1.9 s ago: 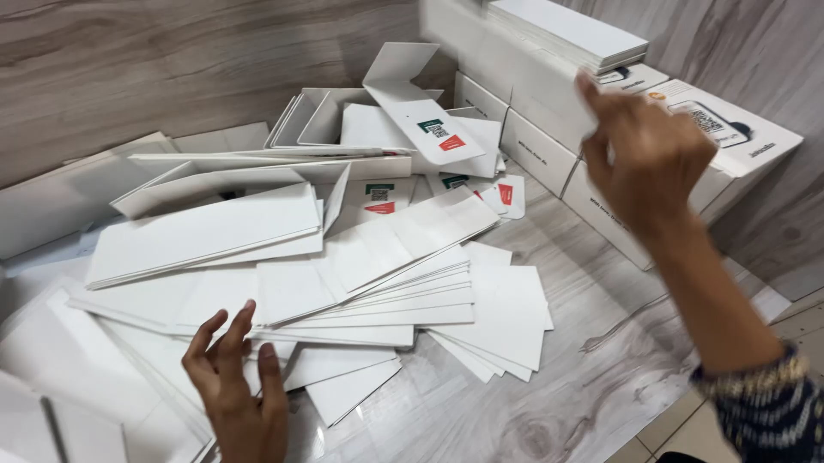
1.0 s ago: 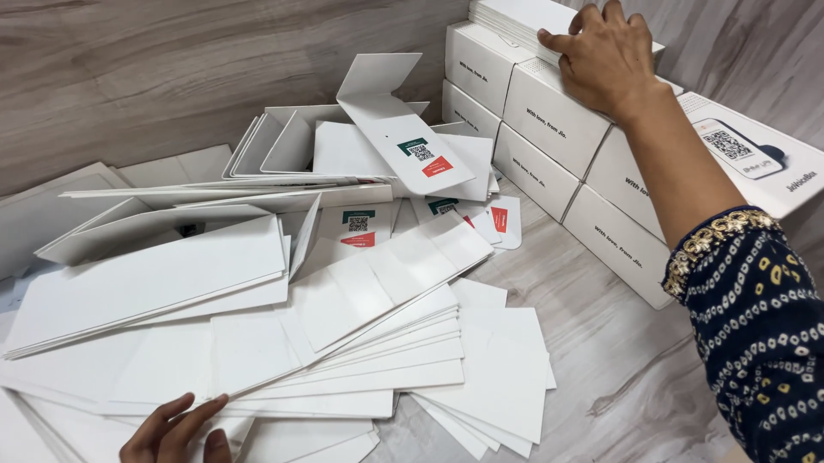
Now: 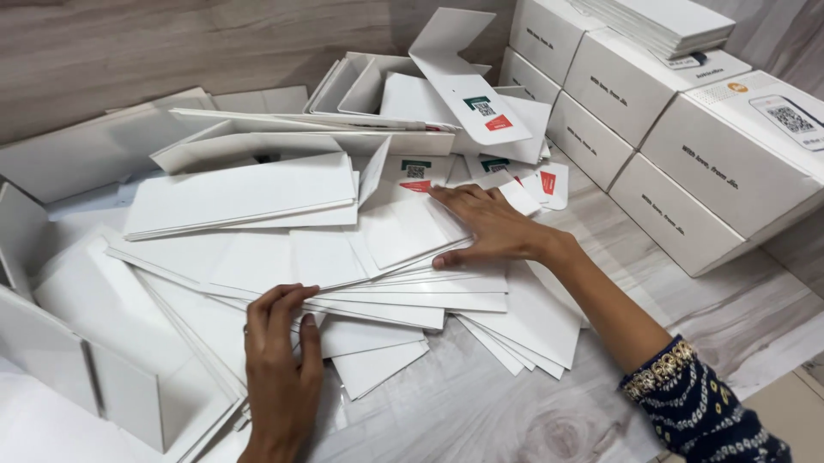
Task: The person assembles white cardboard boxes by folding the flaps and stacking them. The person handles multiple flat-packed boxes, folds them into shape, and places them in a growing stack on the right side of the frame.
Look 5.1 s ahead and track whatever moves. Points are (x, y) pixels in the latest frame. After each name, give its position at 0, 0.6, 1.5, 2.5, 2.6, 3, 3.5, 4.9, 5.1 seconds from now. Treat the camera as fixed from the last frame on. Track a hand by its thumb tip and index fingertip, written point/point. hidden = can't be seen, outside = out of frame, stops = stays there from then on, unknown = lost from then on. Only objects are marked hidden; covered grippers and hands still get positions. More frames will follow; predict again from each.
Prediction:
bunch of creased white cardboard strips: (418, 229) (438, 244) (439, 258) (416, 305) (411, 305) (407, 308) (396, 314) (394, 309) (387, 310)
left hand: (309, 319)/(313, 292) (312, 325)/(312, 298) (310, 325)/(307, 297) (324, 326)/(278, 300) (323, 324)/(278, 302) (324, 325)/(279, 300) (326, 329)/(278, 298) (317, 333)/(269, 305) (314, 332)/(231, 299)
right hand: (436, 269)/(437, 188) (436, 291)/(445, 207) (444, 310)/(445, 221) (353, 337)/(341, 272) (360, 337)/(365, 267) (642, 186)/(594, 177) (558, 197)/(502, 212) (486, 293)/(431, 277) (491, 286)/(444, 270)

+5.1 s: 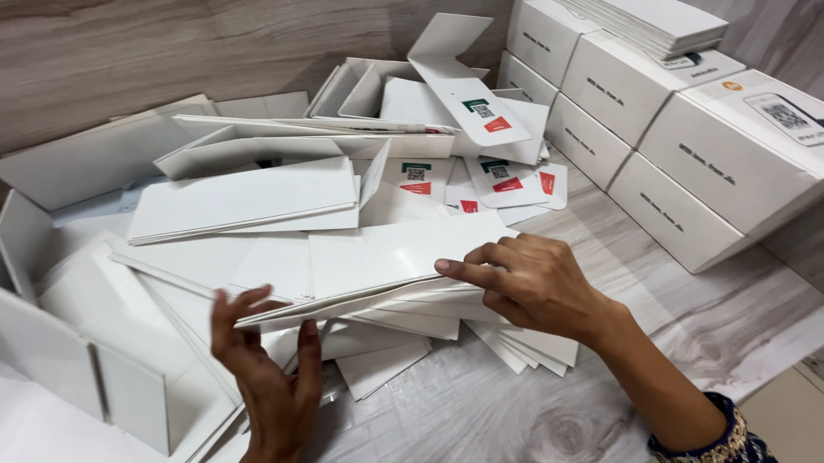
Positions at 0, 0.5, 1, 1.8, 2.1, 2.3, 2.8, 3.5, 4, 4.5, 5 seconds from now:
bunch of creased white cardboard strips: (386, 296) (582, 24) outside outside (646, 3) (646, 3) (646, 3) (646, 3) hidden hidden hidden
bunch of flat white cardboard sheets: (406, 253) (406, 253) (406, 253) (406, 253) (406, 253) (406, 251) (418, 256) (396, 283) (390, 282) (387, 286) (384, 292)
left hand: (313, 325)/(231, 292) (328, 321)/(313, 287) (323, 324)/(310, 305) (314, 329)/(301, 315) (326, 316)/(320, 288) (322, 321)/(320, 292) (324, 321)/(315, 291) (293, 309)/(265, 285) (285, 312)/(258, 280) stops
right hand: (488, 276)/(441, 260) (684, 80)/(647, 44) (662, 8)/outside (645, 12)/(641, 8) (493, 185)/(487, 155) (433, 278)/(430, 204) (440, 298)/(443, 227) (428, 289)/(413, 264) (500, 231)/(485, 214) (509, 242)/(493, 213) (490, 284)/(452, 268)

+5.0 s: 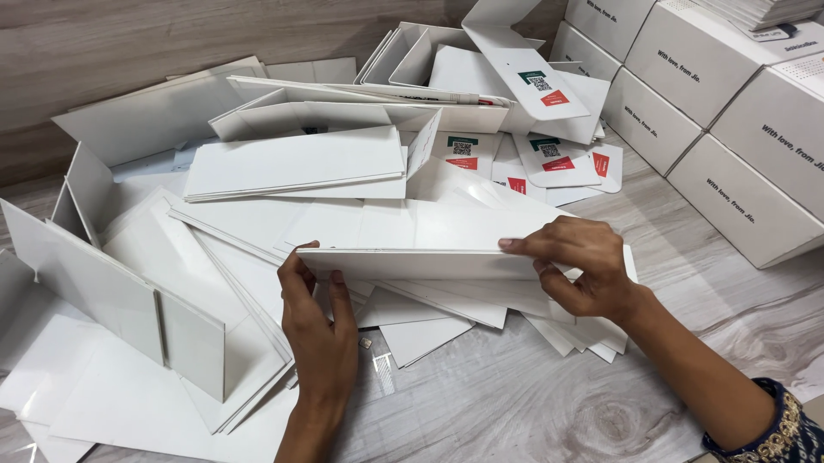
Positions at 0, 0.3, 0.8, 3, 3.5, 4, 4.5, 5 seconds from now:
bunch of flat white cardboard sheets: (435, 264) (435, 263) (439, 262) outside outside outside hidden hidden
bunch of flat white cardboard sheets: hidden hidden hidden (432, 256) (446, 243) (468, 243) (477, 241) (460, 253)
left hand: (336, 271)/(316, 244) (337, 277)/(304, 240) (337, 277)/(310, 243) (304, 304)/(306, 298) (356, 281)/(354, 265) (359, 286)/(358, 265) (358, 282)/(336, 252) (365, 278)/(340, 249)
right hand: (546, 264)/(509, 243) (546, 263)/(507, 240) (544, 267)/(494, 247) outside (530, 245)/(528, 187) (472, 285)/(485, 205) (483, 284)/(492, 200) (483, 258)/(476, 229)

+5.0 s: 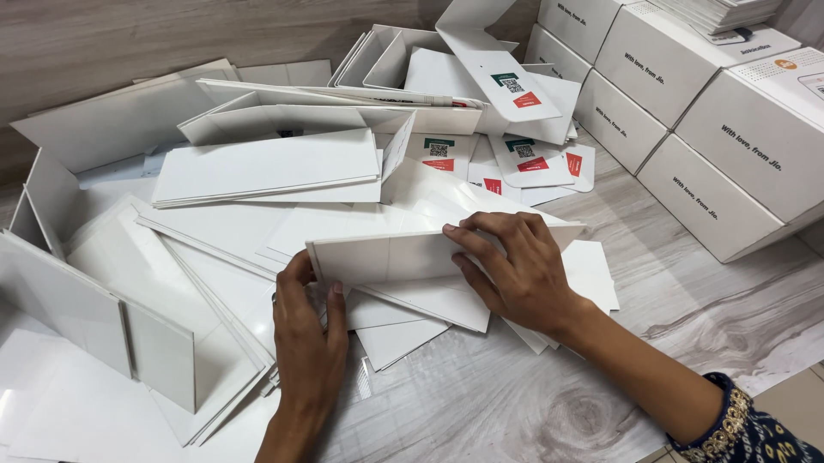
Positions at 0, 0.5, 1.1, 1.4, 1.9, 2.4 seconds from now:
bunch of flat white cardboard sheets: (440, 255) (430, 259) (417, 259) (418, 259) (413, 260) (411, 228)
left hand: (339, 284)/(312, 255) (329, 283)/(313, 265) (316, 283)/(298, 247) (326, 281)/(294, 242) (321, 281)/(295, 242) (333, 280)/(281, 232)
right hand: (457, 260)/(449, 231) (470, 254)/(474, 217) (514, 235)/(503, 227) (521, 243)/(493, 231) (518, 247)/(489, 226) (535, 228)/(514, 221)

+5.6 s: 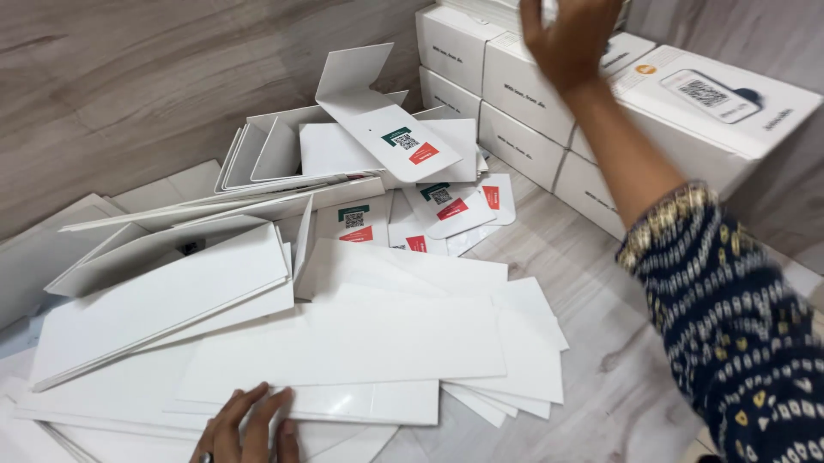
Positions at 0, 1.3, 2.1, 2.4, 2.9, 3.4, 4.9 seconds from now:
bunch of flat white cardboard sheets: (348, 342) (342, 384) (308, 379) (310, 347) (325, 362) (336, 371) (322, 377)
left hand: (282, 419)/(276, 397) (201, 460)/(161, 431) outside/(109, 460) outside/(139, 448) outside/(150, 446) outside outside
right hand: (513, 33)/(518, 33) outside/(319, 365) (362, 386)/(377, 296) (383, 330)/(422, 255) (395, 327)/(391, 292) (412, 320)/(407, 298) (415, 354)/(404, 315)

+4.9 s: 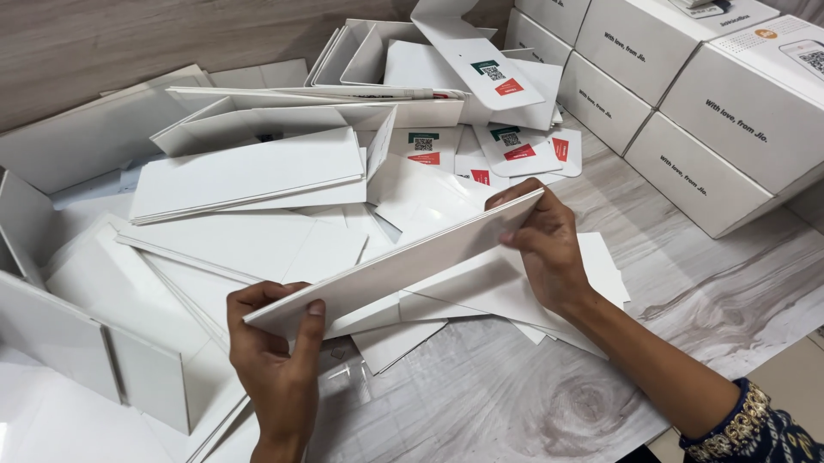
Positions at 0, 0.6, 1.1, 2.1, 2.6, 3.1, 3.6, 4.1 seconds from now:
bunch of flat white cardboard sheets: (399, 268) (454, 257) outside outside outside hidden hidden hidden
bunch of flat white cardboard sheets: hidden (503, 278) (503, 278) (503, 278) (503, 278) (503, 278) (503, 268) (431, 243)
left hand: (317, 306)/(286, 296) (343, 303)/(296, 259) (344, 302)/(352, 283) (326, 327)/(331, 316) (318, 343)/(328, 335) (350, 315)/(364, 301) (358, 312)/(370, 296) (294, 296)/(251, 257)
right hand: (508, 240)/(503, 205) (578, 261)/(627, 244) outside outside outside outside (479, 317)/(485, 229) (422, 308)/(404, 222)

